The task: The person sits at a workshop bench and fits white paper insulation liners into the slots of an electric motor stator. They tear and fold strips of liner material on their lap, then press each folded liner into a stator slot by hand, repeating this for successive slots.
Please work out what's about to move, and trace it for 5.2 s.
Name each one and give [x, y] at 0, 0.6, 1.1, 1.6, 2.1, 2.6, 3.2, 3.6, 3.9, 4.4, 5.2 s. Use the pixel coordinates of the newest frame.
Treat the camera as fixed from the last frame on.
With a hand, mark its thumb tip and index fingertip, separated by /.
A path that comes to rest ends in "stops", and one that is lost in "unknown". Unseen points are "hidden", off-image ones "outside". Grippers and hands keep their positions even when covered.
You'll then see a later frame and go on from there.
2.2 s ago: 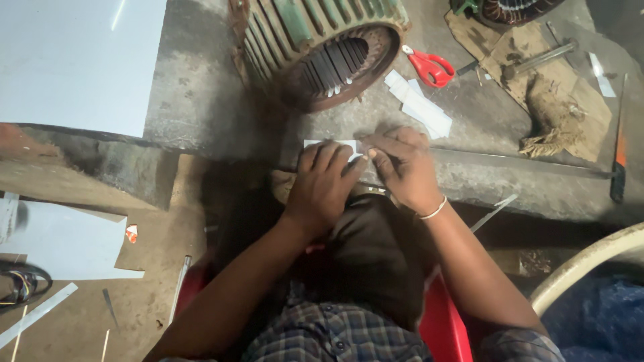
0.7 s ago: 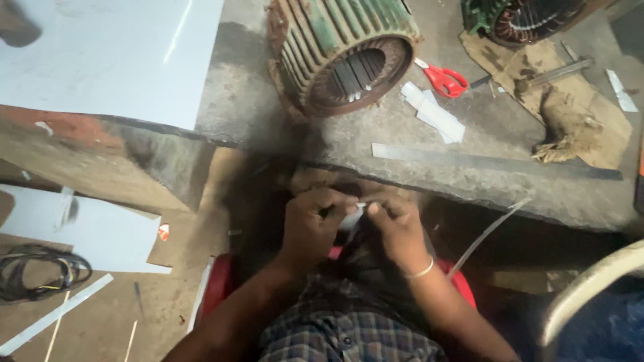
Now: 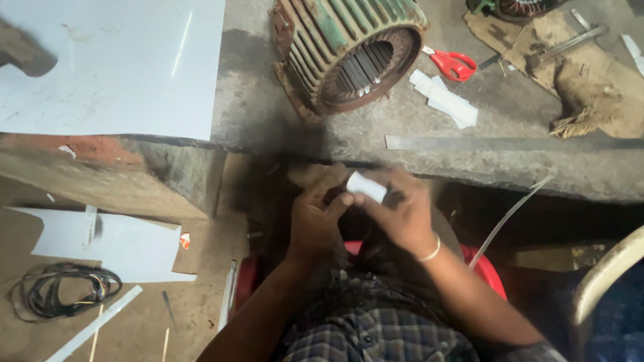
white paper liner: [366, 187] [365, 107] [357, 103] [358, 101] [354, 94] stops
white paper liner: hidden hidden hidden hidden hidden hidden hidden hidden [439, 97] [408, 207] [390, 249]
left hand: [352, 196]/[347, 172] [339, 190]/[336, 168] [334, 189]/[334, 169] [334, 188]/[335, 169] [336, 190]/[337, 171] [339, 194]/[339, 171] [337, 199]/[337, 177] [338, 195]/[335, 178] [338, 196]/[336, 179] [387, 208]/[385, 184] [382, 220]/[382, 212]
right hand: [361, 195]/[367, 171] [357, 101]/[364, 99] [349, 108]/[363, 95] [354, 115]/[367, 111] [352, 103]/[361, 106] [361, 103]/[376, 96] [359, 101]/[373, 96] [377, 99]/[384, 89] [442, 108]/[450, 85] [412, 193]/[425, 177] [395, 224]/[392, 216]

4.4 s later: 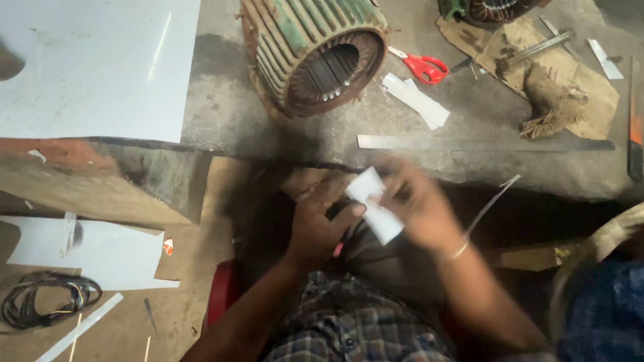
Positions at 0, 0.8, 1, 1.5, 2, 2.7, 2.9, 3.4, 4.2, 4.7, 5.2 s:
white paper liner: [374, 206] [358, 249] [359, 249] [357, 249] [354, 240] [348, 248] [348, 251] [349, 252] [361, 246] [377, 206] [353, 247]
left hand: [353, 207]/[351, 184] [350, 220]/[351, 212] [357, 222]/[356, 216] [357, 221]/[358, 217] [356, 223]/[356, 218] [349, 232]/[350, 234] [351, 232]/[351, 234] [347, 236]/[348, 234] [354, 248]/[352, 247] [332, 215]/[333, 210] [343, 222]/[344, 213]
right hand: [379, 193]/[390, 177] [363, 224]/[361, 216] [366, 223]/[362, 217] [367, 222]/[361, 222] [366, 221]/[365, 221] [362, 228]/[358, 230] [367, 234]/[361, 233] [362, 237]/[358, 237] [366, 237]/[363, 236] [388, 204]/[399, 188] [360, 223]/[360, 217]

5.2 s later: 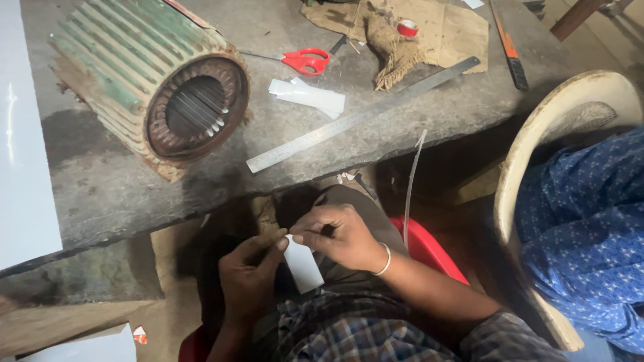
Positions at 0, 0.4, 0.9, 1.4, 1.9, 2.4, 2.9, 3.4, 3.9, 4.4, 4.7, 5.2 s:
white paper liner: [302, 263] [304, 265] [306, 271] [305, 270] [298, 260] [298, 264] [297, 248] [298, 263] [307, 254] [252, 207] [215, 176] [250, 166]
steel ruler: [364, 114] [364, 114] [364, 114] [364, 114] [364, 114] [364, 114] [364, 114] [364, 114] [364, 114] [364, 114] [375, 106] [403, 102]
left hand: [284, 243]/[283, 233] [286, 245]/[282, 235] [291, 245]/[289, 241] [292, 246]/[290, 239] [289, 241]/[293, 239] [292, 245]/[292, 245] [292, 249]/[289, 245] [294, 252]/[294, 250] [302, 258]/[302, 258] [249, 211]/[252, 207] [234, 189]/[237, 178] [297, 189]/[280, 163]
right hand: [298, 238]/[297, 232] [300, 242]/[297, 235] [301, 243]/[298, 239] [301, 241]/[301, 241] [303, 236]/[301, 235] [302, 242]/[301, 241] [301, 242]/[300, 245] [310, 250]/[306, 249] [307, 240]/[306, 245] [284, 167]/[273, 142] [271, 159]/[265, 148] [302, 137]/[295, 126]

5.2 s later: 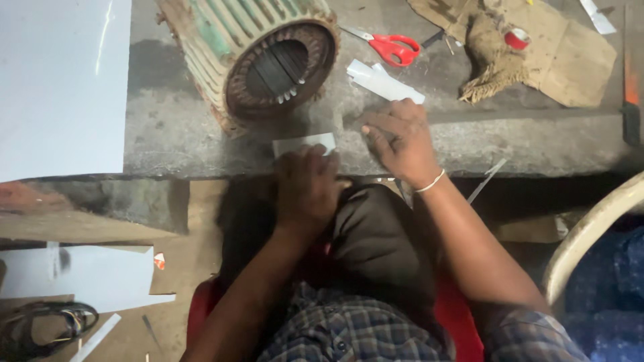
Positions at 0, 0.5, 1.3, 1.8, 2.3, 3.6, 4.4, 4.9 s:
white paper liner: [304, 146] [312, 141] [311, 141] [316, 144] [315, 142] [313, 143] [303, 221] [282, 202]
steel ruler: [491, 127] [467, 117] [463, 120] [485, 125] [489, 126] [475, 122] [471, 132] [471, 132]
left hand: [343, 183]/[334, 152] [334, 168]/[339, 144] [336, 176]/[328, 148] [308, 176]/[314, 158] [353, 178]/[344, 153] [333, 172]/[336, 151] [299, 219]/[294, 207] [272, 211]/[272, 195]
right hand: [365, 131]/[361, 119] [345, 135]/[333, 117] [355, 157]/[344, 145] [362, 138]/[362, 124] [362, 136]/[359, 124] [352, 154]/[341, 138] [316, 227]/[306, 216] [276, 213]/[276, 187]

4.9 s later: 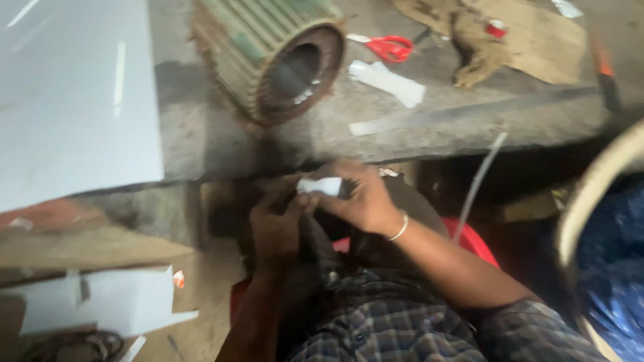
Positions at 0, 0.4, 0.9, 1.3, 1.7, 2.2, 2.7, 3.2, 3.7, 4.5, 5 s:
white paper liner: [319, 186] [308, 105] [297, 105] [297, 104] [294, 104] [290, 102] [297, 104] [296, 101] [295, 101] [290, 99] [290, 98]
left hand: [309, 197]/[306, 183] [300, 188]/[293, 171] [297, 188]/[295, 172] [299, 188]/[296, 173] [301, 190]/[298, 175] [301, 190]/[300, 175] [303, 195]/[302, 177] [306, 202]/[303, 186] [319, 201]/[320, 188] [244, 19]/[248, 29] [242, 40]/[243, 50]
right hand: [316, 195]/[314, 171] [301, 107]/[311, 102] [297, 104]/[303, 105] [293, 106]/[299, 101] [295, 106]/[300, 102] [292, 106]/[301, 108] [302, 114]/[312, 96] [308, 99]/[316, 86] [303, 95]/[314, 75] [301, 106]/[298, 99] [302, 103]/[300, 100]

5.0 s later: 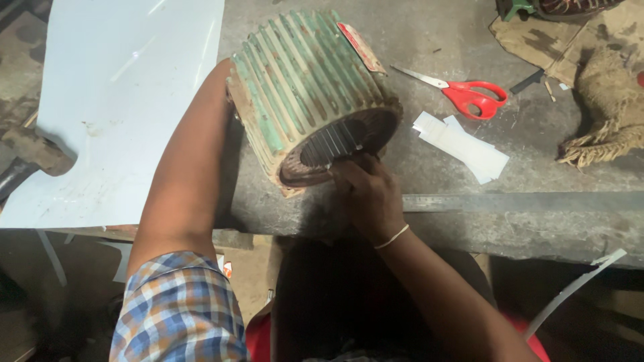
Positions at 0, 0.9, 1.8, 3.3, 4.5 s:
white paper liner: hidden hidden [475, 151] [369, 360] outside
left hand: [294, 85]/[296, 92] [216, 52]/[232, 45] outside [362, 325]/[362, 309] [370, 342]/[373, 333]
right hand: [339, 171]/[337, 168] [368, 170]/[373, 159] [473, 134]/[485, 120] [375, 328]/[373, 321] [393, 326]/[388, 324]

